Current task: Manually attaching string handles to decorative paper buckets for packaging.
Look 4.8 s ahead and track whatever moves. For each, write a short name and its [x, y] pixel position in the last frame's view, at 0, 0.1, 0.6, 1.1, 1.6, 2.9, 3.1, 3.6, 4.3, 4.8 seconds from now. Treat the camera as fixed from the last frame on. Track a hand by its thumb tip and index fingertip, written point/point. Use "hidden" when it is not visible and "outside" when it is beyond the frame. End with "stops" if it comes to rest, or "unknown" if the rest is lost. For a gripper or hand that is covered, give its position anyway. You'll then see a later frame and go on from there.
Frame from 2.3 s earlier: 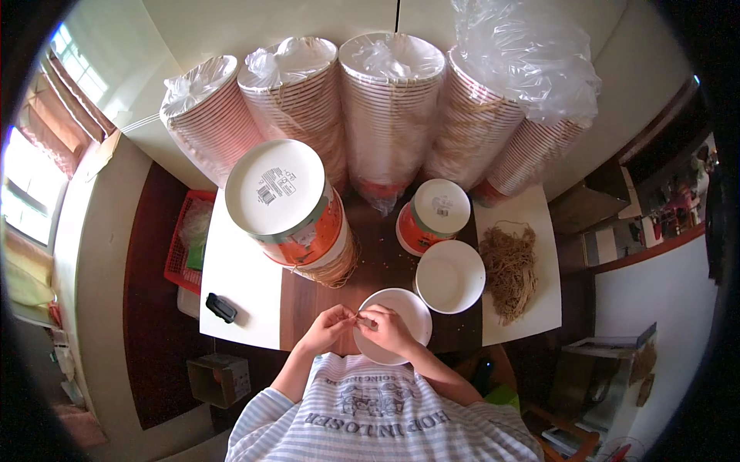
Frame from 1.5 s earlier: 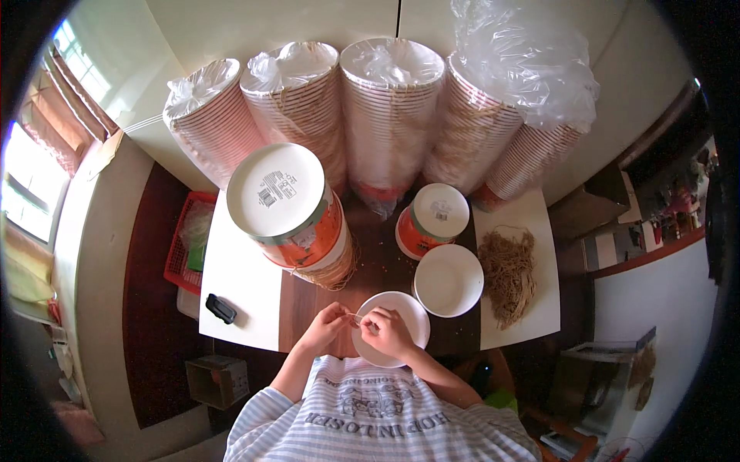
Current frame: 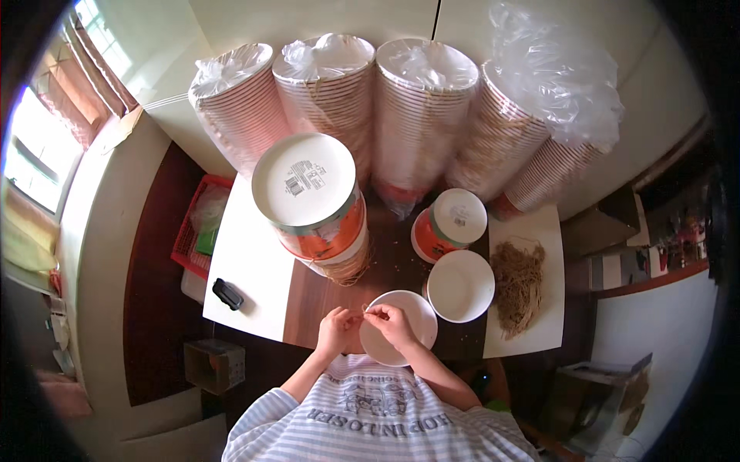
piece of brown twine: [361, 315] [361, 315] [363, 314] [364, 313] [364, 314] [369, 316] [367, 317] [360, 318] [353, 315] [346, 318]
left hand: [359, 322]/[357, 316] [357, 321]/[356, 314] [357, 318]/[358, 309] [362, 317]/[361, 311] [358, 317]/[360, 316] [366, 320]/[363, 315] [362, 319]/[359, 318] [355, 314]/[352, 315] [344, 313]/[345, 310] [333, 311]/[332, 314]
right hand: [366, 315]/[365, 314] [367, 315]/[365, 313] [368, 316]/[365, 313] [368, 315]/[365, 312] [368, 316]/[367, 313] [374, 316]/[373, 314] [373, 319]/[371, 317] [372, 323]/[369, 322] [366, 327]/[365, 328] [354, 343]/[362, 337]

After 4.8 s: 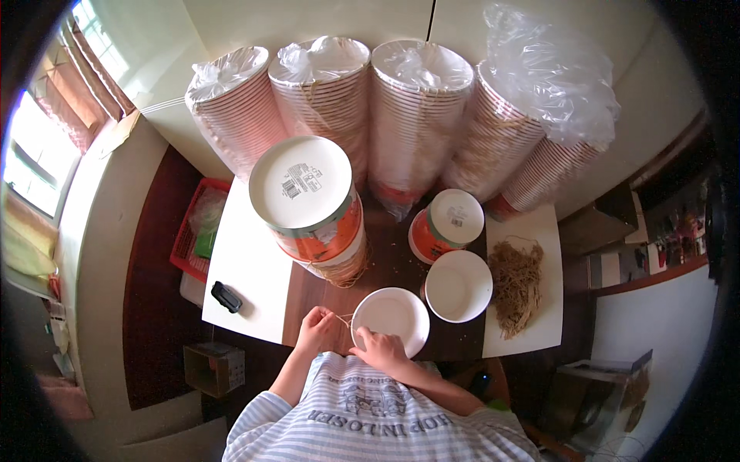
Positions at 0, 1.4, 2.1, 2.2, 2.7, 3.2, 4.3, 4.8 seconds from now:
paper bucket with white interior: [391, 323] [387, 289] [389, 280] [391, 280] [393, 278] [389, 286] [381, 321] [382, 322]
piece of brown twine: [345, 320] [363, 327] [366, 327] [366, 326] [370, 332] [406, 337] [400, 320] [384, 305]
left hand: [332, 313]/[331, 315] [358, 326]/[360, 327] [360, 310]/[362, 305] [361, 310]/[364, 304] [358, 307]/[360, 300] [357, 317]/[363, 311] [393, 324]/[396, 326] [352, 311]/[354, 310]
right hand: [354, 345]/[361, 338] [367, 349]/[369, 349] [376, 353]/[379, 350] [376, 353]/[379, 350] [379, 353]/[380, 351] [438, 365]/[438, 355] [442, 287]/[427, 280] [430, 301]/[421, 292]

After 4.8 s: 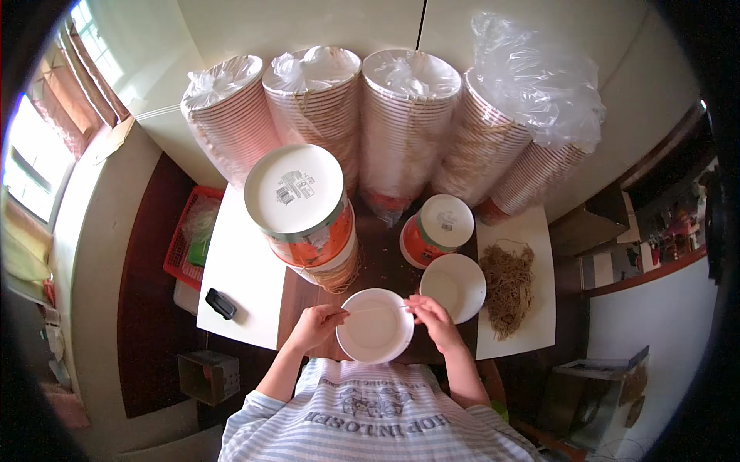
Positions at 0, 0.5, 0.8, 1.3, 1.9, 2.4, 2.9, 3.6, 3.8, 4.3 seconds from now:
piece of brown twine: [376, 310] [352, 325] [348, 322] [346, 312] stops
left hand: [344, 316]/[347, 315] [349, 332]/[348, 327] [343, 325]/[342, 322] [333, 310]/[336, 304] [337, 314]/[340, 305] [342, 318]/[343, 312] [339, 319]/[340, 315] [340, 319]/[339, 316] [334, 313]/[334, 309] [334, 311]/[337, 305]
right hand: [421, 304]/[412, 296] [353, 330]/[348, 322] [353, 324]/[351, 322] [352, 311]/[352, 312] [349, 312]/[350, 309] [349, 315]/[350, 313] [350, 315]/[349, 311] [349, 317]/[349, 313] [349, 313]/[352, 311] [348, 310]/[350, 309]

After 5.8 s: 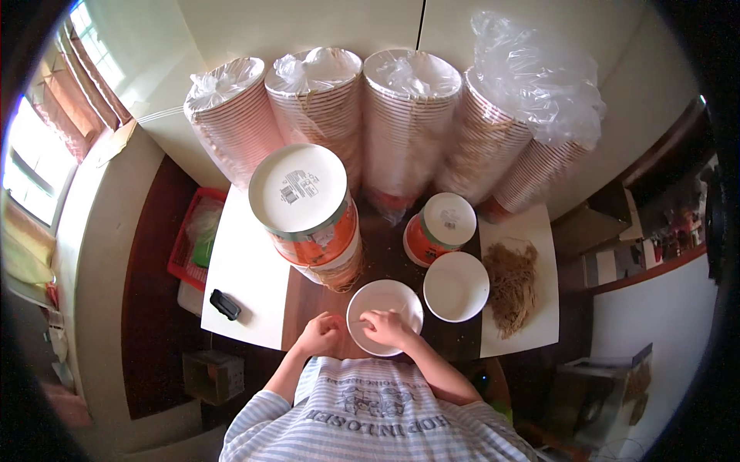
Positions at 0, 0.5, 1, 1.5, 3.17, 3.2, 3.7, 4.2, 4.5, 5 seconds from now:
piece of brown twine: [361, 320] [388, 311] stops
left hand: [337, 332]/[344, 324] [340, 316]/[343, 315] [352, 323]/[355, 322] [348, 319]/[349, 321] stops

